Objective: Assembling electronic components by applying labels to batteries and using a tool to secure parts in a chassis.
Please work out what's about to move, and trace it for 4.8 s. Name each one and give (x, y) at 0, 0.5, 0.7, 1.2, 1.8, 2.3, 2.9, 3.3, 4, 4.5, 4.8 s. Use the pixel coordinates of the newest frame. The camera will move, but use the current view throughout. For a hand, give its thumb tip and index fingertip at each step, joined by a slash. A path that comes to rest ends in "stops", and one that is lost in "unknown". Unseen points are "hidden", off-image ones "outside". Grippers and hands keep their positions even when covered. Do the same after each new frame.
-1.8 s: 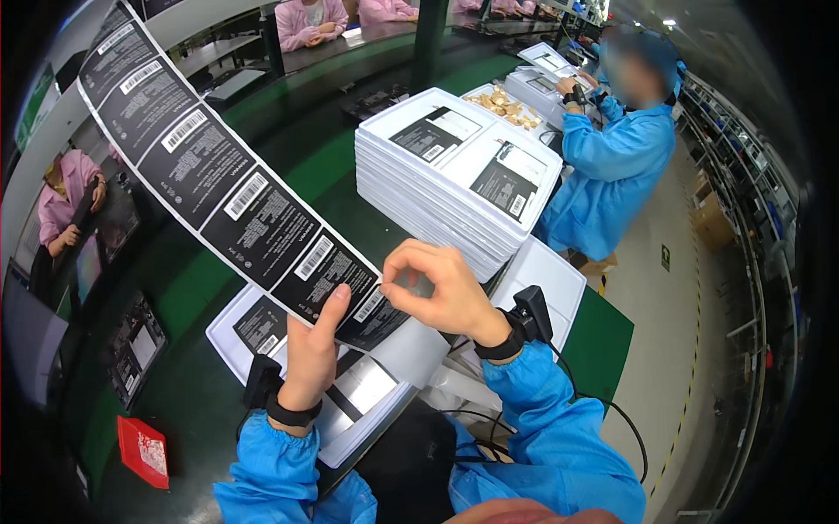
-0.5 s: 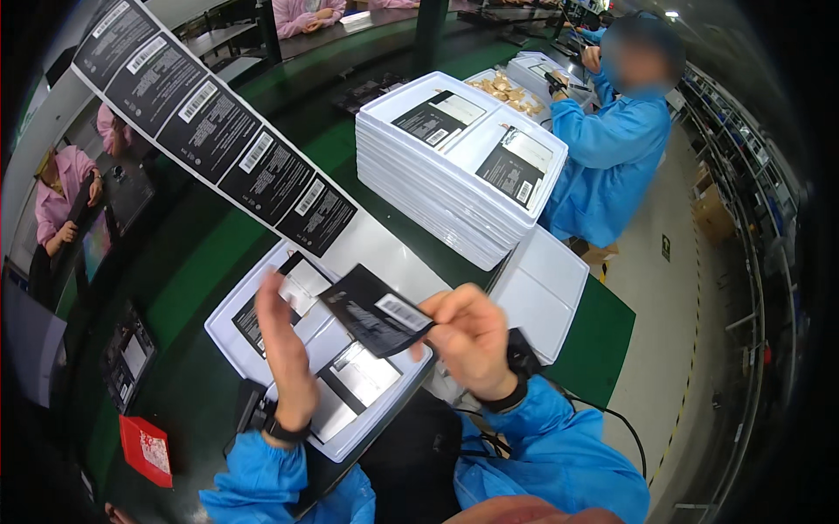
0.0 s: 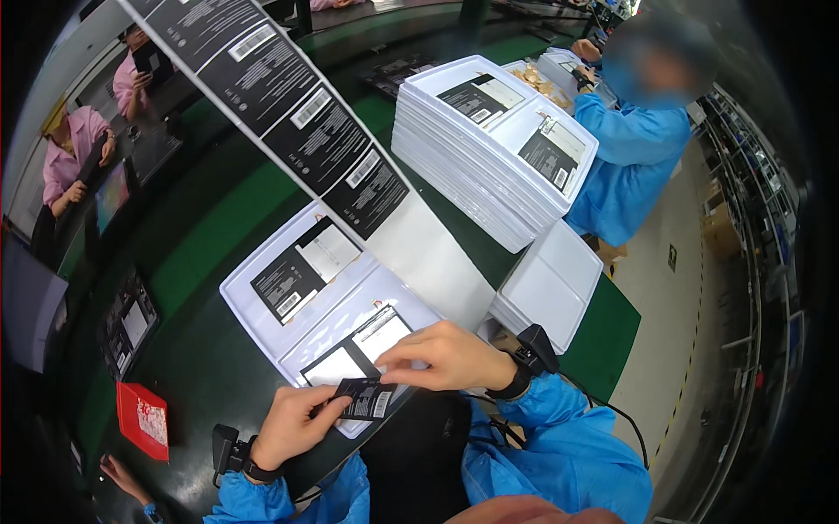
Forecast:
long strip of black labels: (321, 144) (321, 144) (321, 144) (321, 144) (321, 144) (321, 144) (321, 144) (321, 144) (371, 187) (369, 226) (386, 244)
black barcode label: (363, 398) (389, 349) (368, 363) (357, 369) (359, 370) (348, 368) (331, 382) (249, 462) (245, 443) stops
black barcode label: (367, 193) (367, 193) (367, 193) (367, 193) (367, 193) (367, 193) (367, 193) (367, 193) (367, 193) (440, 292) (450, 313)
black barcode label: (315, 138) (315, 138) (315, 138) (315, 138) (315, 138) (315, 138) (315, 138) (315, 138) (315, 138) (401, 247) (419, 277)
black barcode label: (258, 72) (258, 72) (258, 72) (258, 72) (258, 72) (258, 72) (258, 72) (258, 72) (258, 72) (349, 197) (378, 233)
black barcode label: (203, 20) hidden hidden hidden hidden hidden hidden hidden hidden (307, 132) (319, 163)
white plastic battery tray: (330, 314) (330, 314) (330, 314) (330, 314) (330, 314) (330, 314) (326, 314) (240, 396) stops
left hand: (345, 402)/(344, 397) (319, 399)/(310, 381) (323, 406)/(315, 387) (323, 409)/(323, 389) (357, 417)/(341, 383) (403, 443)/(386, 386) (278, 370)/(268, 348) (211, 451)/(199, 432) (260, 397)/(244, 374) (416, 248)/(433, 233) (432, 277)/(442, 267)
right hand: (391, 376)/(385, 361) (416, 338)/(418, 339) (395, 355)/(398, 355) (388, 357)/(391, 357) (393, 360)/(397, 354) (420, 384)/(413, 377) (441, 377)/(433, 363) (428, 345)/(422, 334) (458, 256)/(463, 227) (492, 336)/(489, 320) (483, 288)/(485, 274)

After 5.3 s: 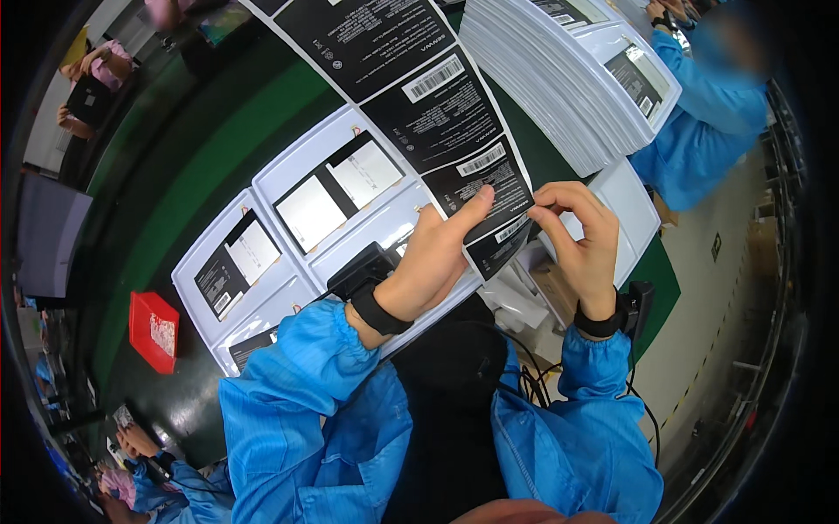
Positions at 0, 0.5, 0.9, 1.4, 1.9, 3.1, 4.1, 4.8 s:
long strip of black labels: (439, 118) (415, 99) (425, 60) (425, 60) (425, 60) (456, 88) (479, 126) (479, 126)
black barcode label: (502, 244) (566, 225) (357, 244) (326, 226) (312, 212) stops
black barcode label: (477, 183) (460, 143) (504, 132) (504, 132) (504, 132) (501, 171) (513, 188) (403, 303)
black barcode label: (433, 111) (415, 92) (470, 83) hidden hidden (454, 102) (426, 86) (426, 86)
left hand: (487, 191)/(499, 175) (478, 169)/(482, 163) (371, 268)/(373, 246) (312, 261)/(301, 234) (291, 253)/(298, 231) (480, 128)/(492, 121) (435, 231)/(396, 165) (341, 335)/(339, 313)
right hand: (536, 214)/(542, 204) (623, 230)/(630, 232) (446, 246)/(438, 243) (355, 208)/(360, 206) (345, 183)/(355, 186) (530, 135)/(532, 119) (583, 232)/(555, 213) (421, 275)/(426, 273)

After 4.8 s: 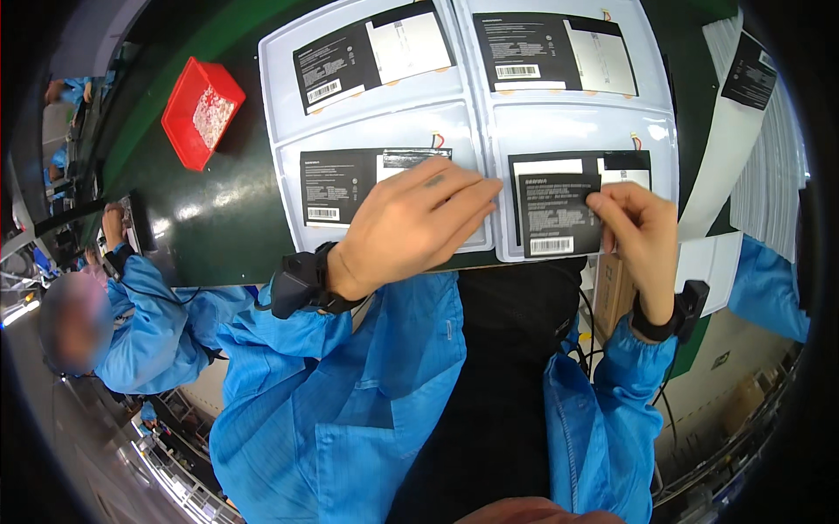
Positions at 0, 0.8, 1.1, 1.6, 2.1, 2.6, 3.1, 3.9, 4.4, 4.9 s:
long strip of black labels: (732, 124) (732, 124) (732, 124) (732, 124) (732, 124) (732, 124) (726, 81) (724, 127) (713, 124) (691, 117)
black barcode label: (524, 52) (524, 52) (524, 52) (524, 52) (478, 22) (296, 101) (298, 92) stops
black barcode label: (558, 215) (560, 202) (554, 202) (554, 202) (518, 200) (327, 222) (324, 198) stops
black barcode label: (750, 72) (750, 72) (750, 72) (750, 72) (750, 72) (750, 72) (750, 72) (699, 269) (683, 266) (780, 313)
black barcode label: hidden hidden hidden hidden hidden hidden hidden (722, 207) (712, 211) (689, 144)
black barcode label: hidden hidden hidden hidden hidden hidden hidden (710, 102) (703, 105) (697, 76)
white plastic battery tray: (577, 111) (577, 111) (577, 111) (577, 111) (550, 102) (367, 130) (375, 114) stops
left hand: (479, 210)/(497, 184) (491, 225)/(523, 205) (522, 256)/(542, 204) (512, 258)/(510, 237) (473, 140)/(449, 78) (284, 183)/(279, 175) (489, 183)/(513, 103) (722, 201)/(720, 198) (707, 177)/(710, 200) (666, 204)/(626, 188)
right hand: (594, 200)/(593, 199) (595, 188)/(593, 184) (642, 217)/(643, 202) (614, 265)/(618, 248) (636, 274)/(652, 251) (493, 259)/(472, 252) (719, 181)/(733, 163) (709, 256)/(720, 251) (699, 255)/(708, 252) (767, 384)/(766, 347)

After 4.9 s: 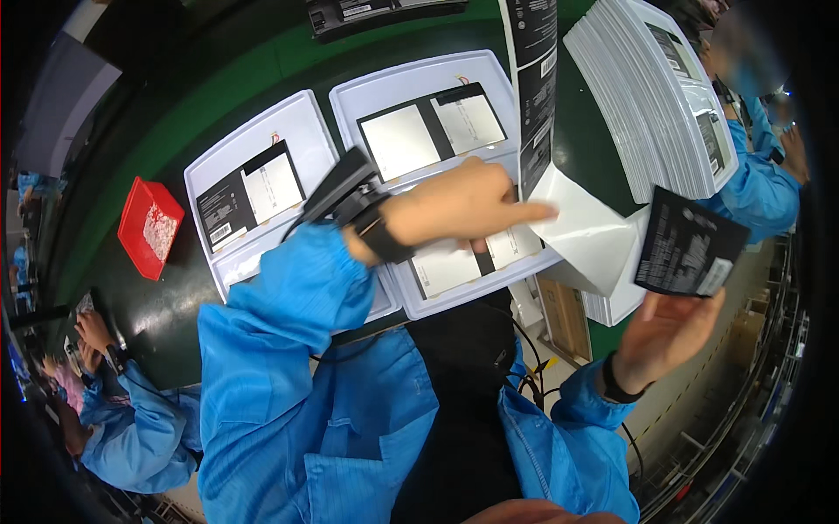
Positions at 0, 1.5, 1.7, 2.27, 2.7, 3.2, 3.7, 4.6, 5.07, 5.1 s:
long strip of black labels: (537, 131) (584, 67) (584, 67) (584, 67) (580, 64) (567, 65) (577, 90) (573, 95) stops
black barcode label: (690, 244) (399, 136) (401, 136) (406, 128) stops
black barcode label: (535, 157) (584, 138) (584, 138) (584, 138) (583, 141) (572, 157) (577, 181) (442, 290) (464, 282) (470, 277)
black barcode label: (536, 92) hidden hidden (594, 92) (570, 83) (560, 89) (571, 117) (578, 76) stops
left hand: (537, 216)/(502, 217) (345, 149)/(362, 134) (356, 161)/(379, 145) (465, 204)/(443, 124) (583, 132)/(579, 110) (580, 107)/(578, 96) (593, 164)/(597, 134) (414, 292)/(417, 273) stops
right hand: (713, 307)/(694, 279) (436, 126)/(441, 129) (436, 128)/(445, 126) (464, 193)/(458, 157) (618, 125)/(623, 112) (600, 139)/(603, 129) (609, 169)/(617, 160) (495, 294)/(503, 271) (495, 268)/(499, 263) (499, 265)/(502, 261)

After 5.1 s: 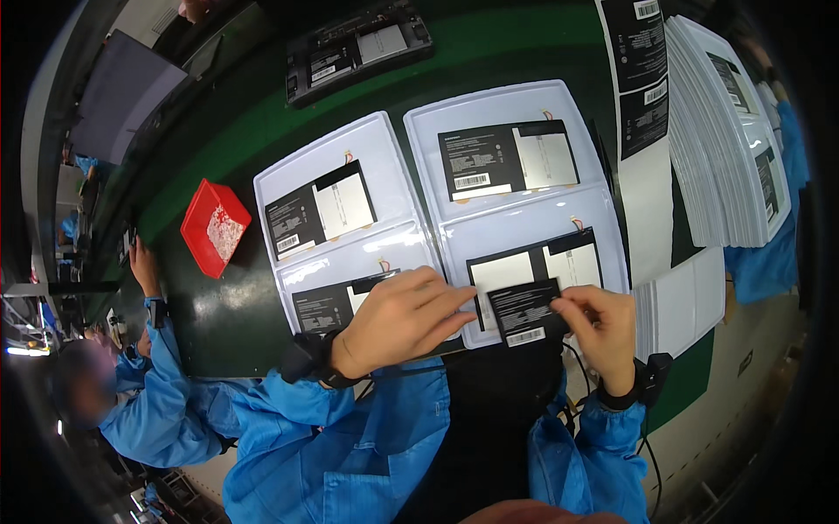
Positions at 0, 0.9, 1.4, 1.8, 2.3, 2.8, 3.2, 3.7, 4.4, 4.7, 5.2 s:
long strip of black labels: (644, 131) (644, 131) (644, 131) (644, 131) (644, 131) (644, 131) (644, 131) (639, 115) (648, 118) (641, 127) (631, 129)
black barcode label: (478, 161) (478, 161) (478, 161) (478, 161) (443, 122) (302, 186) stops
black barcode label: (527, 313) (506, 289) (509, 286) (509, 286) (483, 281) (320, 313) (308, 305) stops
black barcode label: (644, 118) (644, 118) (644, 118) (644, 118) (644, 118) (644, 118) (644, 118) (626, 135) (627, 169) stops
white plastic battery tray: (516, 207) (516, 207) (516, 207) (516, 207) (483, 208) (347, 247) stops
left hand: (467, 325)/(478, 297) (464, 324)/(472, 298) (517, 344)/(515, 285) (462, 331)/(455, 314) (392, 257)/(379, 222) (283, 294)/(276, 277) (280, 288)/(268, 269) (616, 103)/(607, 70) (647, 99)/(649, 90) (641, 84)/(643, 76) (627, 74)/(639, 77)
right hand: (555, 303)/(559, 299) (538, 279)/(541, 278) (568, 318)/(575, 294) (555, 336)/(566, 324) (607, 307)/(602, 278) (445, 337)/(409, 309) (505, 316)/(490, 292) (663, 114)/(662, 100) (673, 148)/(676, 124) (675, 147)/(678, 136) (678, 145)/(681, 127)

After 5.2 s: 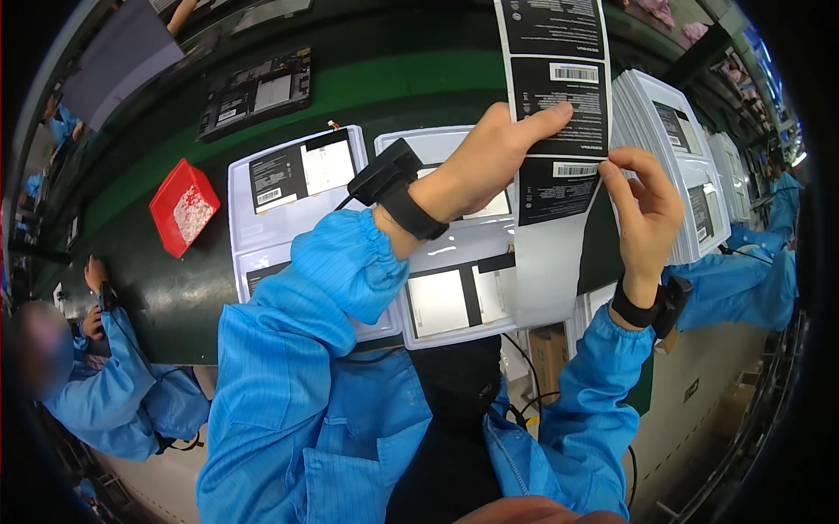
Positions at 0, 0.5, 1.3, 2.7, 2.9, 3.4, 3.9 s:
long strip of black labels: (560, 151) (560, 151) (531, 139) stops
black barcode label: (557, 190) (559, 198) (569, 242) (444, 197) stops
left hand: (564, 109)/(577, 114) (568, 118)/(582, 126) (485, 180)/(479, 137) (382, 226)/(400, 206) (394, 237)/(405, 211) (403, 170)/(408, 145) (153, 154)/(148, 161)
right hand: (605, 169)/(610, 155) (609, 174)/(616, 165) (618, 247)/(611, 232) (459, 195)/(463, 198) (470, 194)/(477, 189) (486, 232)/(480, 218) (481, 228)/(479, 220)

